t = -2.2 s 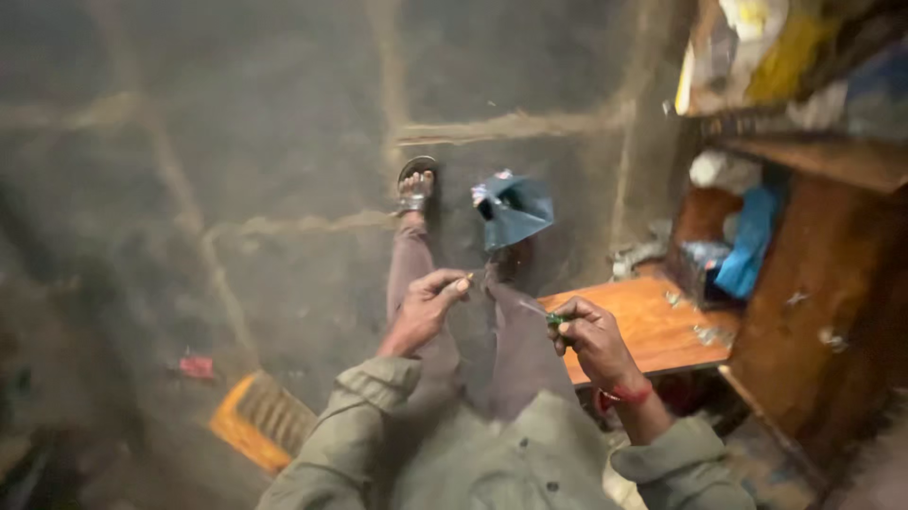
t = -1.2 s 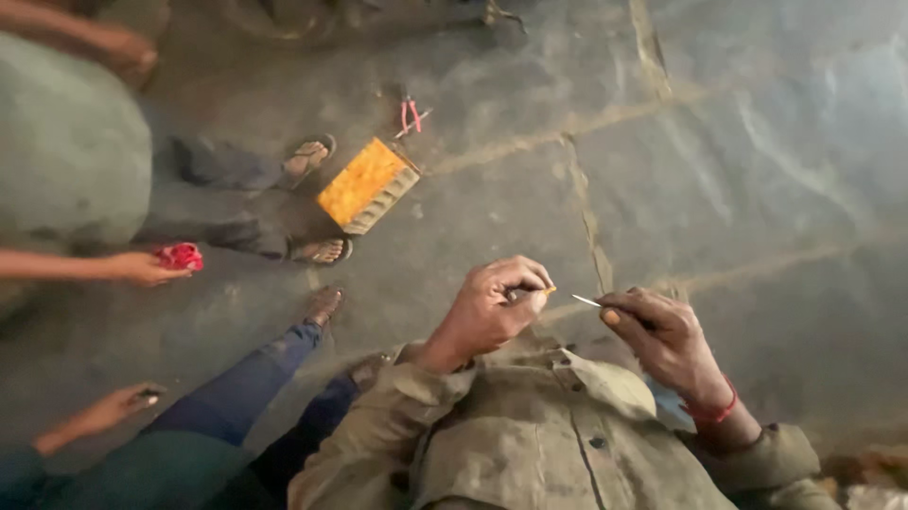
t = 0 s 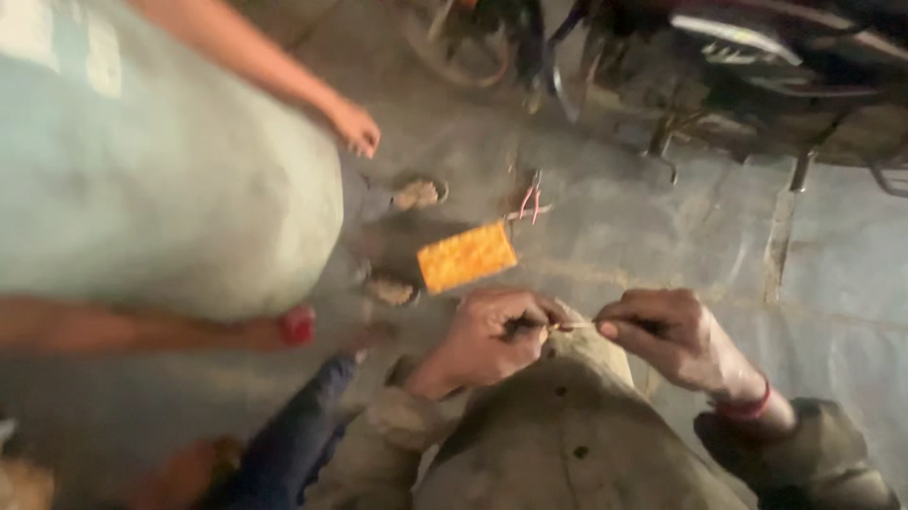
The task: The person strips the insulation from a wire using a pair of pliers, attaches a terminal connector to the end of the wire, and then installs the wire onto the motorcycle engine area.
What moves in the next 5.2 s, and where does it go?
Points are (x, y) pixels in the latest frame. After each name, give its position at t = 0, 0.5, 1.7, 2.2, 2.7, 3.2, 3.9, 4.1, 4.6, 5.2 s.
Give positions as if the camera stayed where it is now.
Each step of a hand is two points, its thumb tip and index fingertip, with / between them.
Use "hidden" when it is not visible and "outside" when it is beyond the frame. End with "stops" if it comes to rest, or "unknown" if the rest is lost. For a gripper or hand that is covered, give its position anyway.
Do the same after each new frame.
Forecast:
small green-handled screwdriver: (602, 326) (633, 265) (782, 207) (615, 198) (582, 185) (572, 190) (568, 163) (564, 146) stops
small brass terminal connector: (553, 327) (588, 248) (804, 155) (620, 163) (575, 164) (565, 164) (551, 135) (550, 127) stops
left hand: (543, 329)/(545, 326) (577, 250)/(582, 248) (799, 147)/(798, 157) (617, 158)/(617, 165) (569, 162)/(569, 166) (560, 162)/(564, 163) (545, 133)/(547, 136) (543, 130)/(548, 129) stops
right hand: (606, 327)/(602, 322) (634, 270)/(633, 259) (788, 202)/(766, 211) (621, 201)/(613, 209) (579, 184)/(574, 187) (570, 190)/(569, 196) (562, 163)/(565, 161) (560, 150)/(563, 145) (560, 151)/(565, 139) (561, 149)/(566, 136)

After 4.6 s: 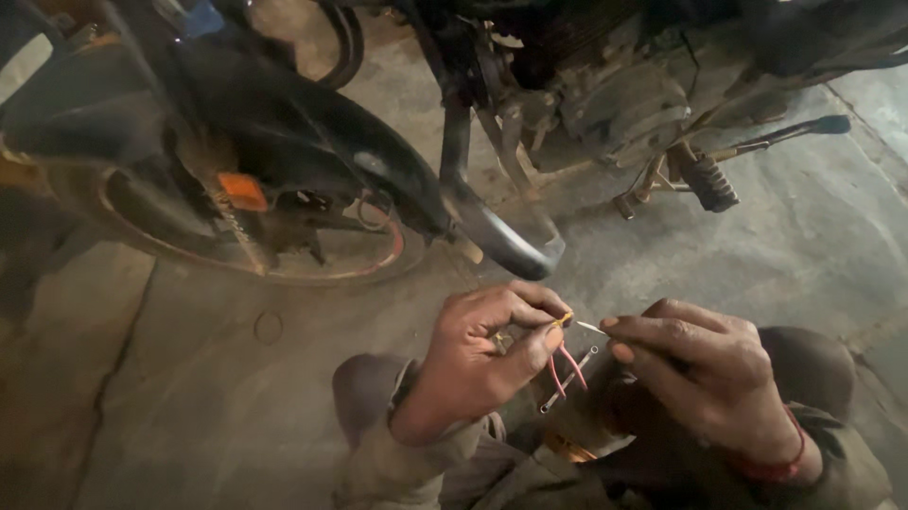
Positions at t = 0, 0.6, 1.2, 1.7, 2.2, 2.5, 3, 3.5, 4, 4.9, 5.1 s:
small green-handled screwdriver: (619, 336) (613, 334) (612, 330) (644, 367) (713, 418) (711, 427) (699, 426) (700, 423) (702, 426) (712, 428) (711, 427)
small brass terminal connector: (563, 320) (568, 317) (568, 312) (615, 350) (651, 381) (669, 396) (667, 396) (667, 394) (665, 399) (677, 403) (678, 402)
left hand: (554, 335)/(555, 330) (563, 332)/(560, 329) (565, 329)/(563, 321) (606, 361)/(604, 354) (679, 397)/(659, 395) (666, 385)/(649, 387) (665, 391)/(649, 391) (669, 388)/(650, 387) (663, 392)/(635, 387) (673, 395)/(637, 386) (671, 394)/(639, 387)
right hand: (619, 351)/(611, 324) (617, 346)/(612, 318) (625, 349)/(612, 316) (681, 427)/(644, 362) (719, 438)/(687, 399) (721, 447)/(696, 412) (704, 449)/(692, 420) (703, 442)/(698, 416) (709, 444)/(700, 420) (732, 453)/(710, 421) (722, 453)/(708, 422)

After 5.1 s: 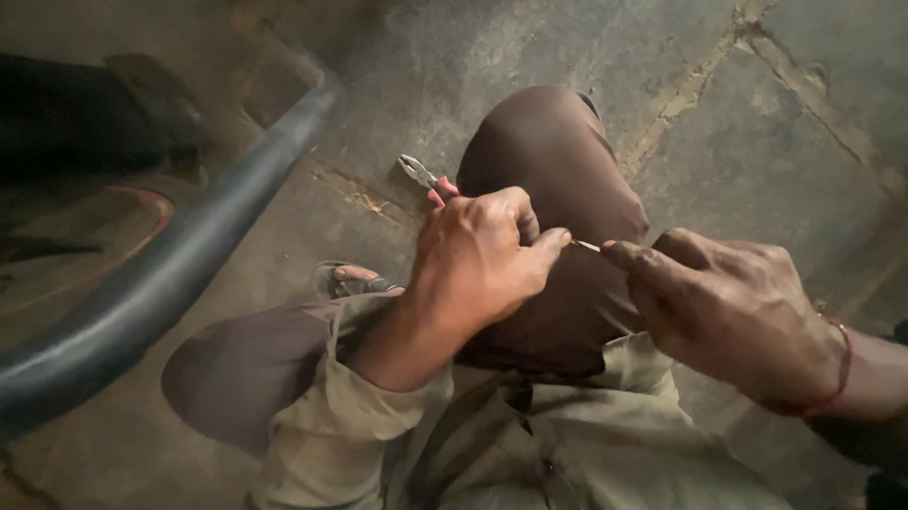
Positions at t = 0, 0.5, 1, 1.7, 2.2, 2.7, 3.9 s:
small green-handled screwdriver: (614, 255) (608, 254) (625, 258) (620, 258) (634, 265) (636, 260) (622, 253)
small brass terminal connector: (572, 241) (565, 245) (572, 246) (580, 239) (594, 245) (590, 242) (583, 240)
left hand: (562, 235)/(523, 242) (559, 240)/(524, 243) (567, 239)/(529, 243) (575, 237)/(536, 242) (587, 238)/(548, 240) (585, 237)/(543, 242) (581, 233)/(544, 239)
right hand: (631, 280)/(609, 251) (619, 266)/(602, 246) (625, 266)/(620, 251) (627, 291)/(615, 251) (665, 313)/(640, 268) (655, 285)/(630, 249) (634, 281)/(615, 253)

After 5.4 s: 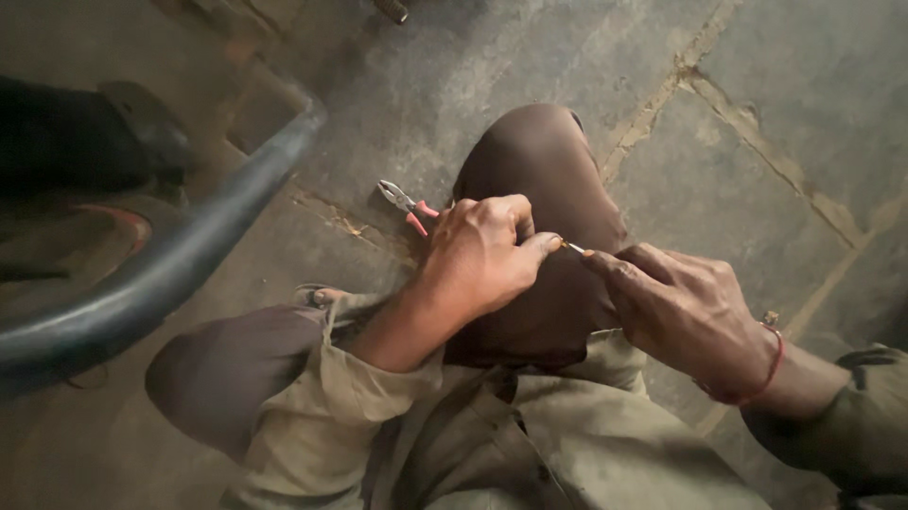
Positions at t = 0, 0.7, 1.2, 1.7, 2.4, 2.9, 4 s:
small green-handled screwdriver: (597, 258) (591, 264) (591, 262) (616, 266) (595, 280) stops
left hand: (557, 237)/(522, 240) (556, 243)/(527, 244) (552, 247)/(520, 251) (561, 245)/(526, 246) (555, 258)/(517, 265) (557, 258)/(525, 263) (554, 252)/(523, 258)
right hand: (605, 291)/(587, 257) (603, 303)/(578, 256) (621, 293)/(605, 279) (634, 282)/(612, 262) (614, 314)/(592, 267) (621, 305)/(589, 256) (616, 297)/(590, 279)

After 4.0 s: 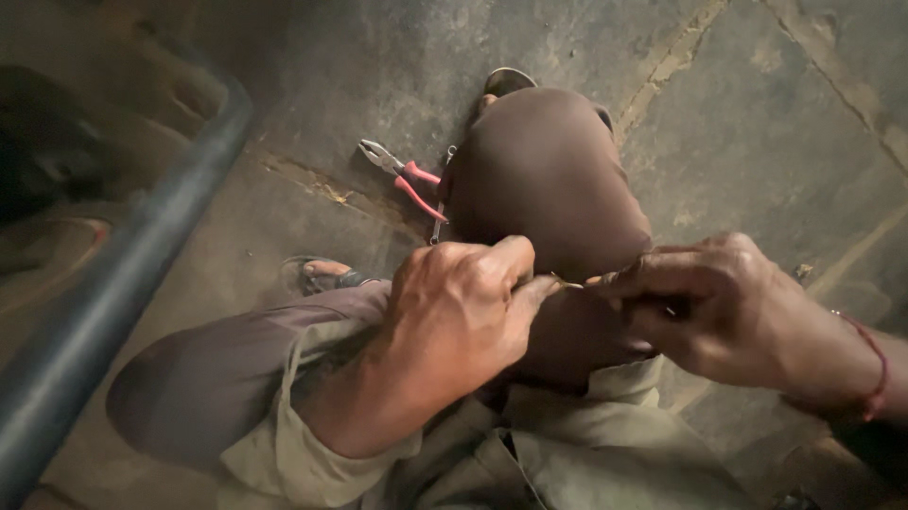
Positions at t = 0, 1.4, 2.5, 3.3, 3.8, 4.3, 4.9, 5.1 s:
small green-handled screwdriver: (602, 289) (596, 274) (623, 277) (620, 282) (624, 283) (622, 284) (621, 280) (617, 275)
left hand: (555, 280)/(516, 287) (547, 273)/(507, 270) (547, 290)/(552, 276) (550, 291)/(551, 281) (553, 290)/(550, 279) (553, 291)/(552, 278) (551, 290)/(550, 283) (550, 288)/(541, 291)
right hand: (629, 317)/(599, 294) (622, 293)/(590, 274) (628, 293)/(617, 272) (636, 296)/(618, 277) (627, 298)/(623, 279) stops

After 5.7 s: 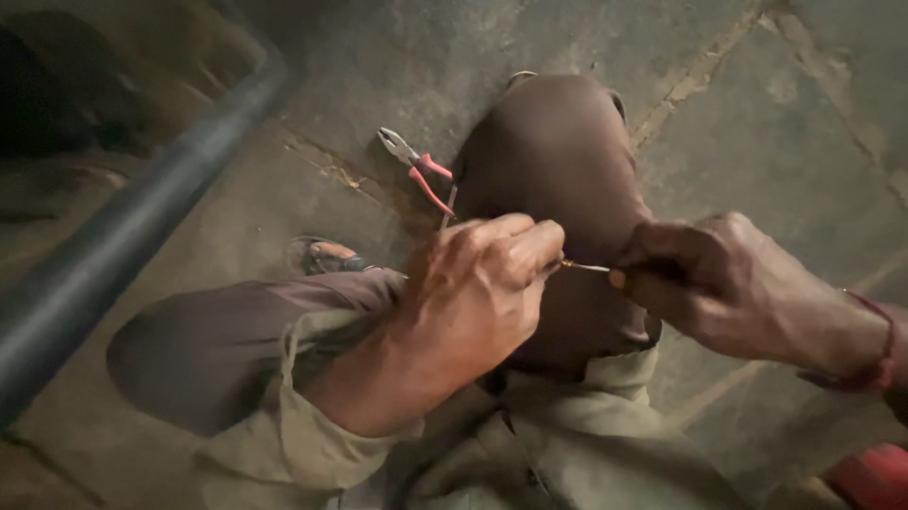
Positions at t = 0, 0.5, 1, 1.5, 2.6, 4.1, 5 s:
small green-handled screwdriver: (624, 272) (626, 275) (627, 269) (623, 269) (616, 274) (617, 281) (647, 284)
small brass terminal connector: (566, 262) (567, 261) (574, 265) (575, 265) (566, 265) (583, 254) (599, 254)
left hand: (552, 256)/(544, 260) (550, 256)/(547, 258) (565, 261)/(553, 263) (567, 256)/(557, 259) (551, 261)/(497, 198) (562, 252)/(567, 64) (577, 250)/(592, 62)
right hand: (627, 283)/(626, 281) (622, 293)/(631, 274) (638, 279)/(626, 274) (657, 299)/(610, 271) (607, 276)/(635, 307) (612, 290)/(610, 295) (624, 294)/(643, 294)

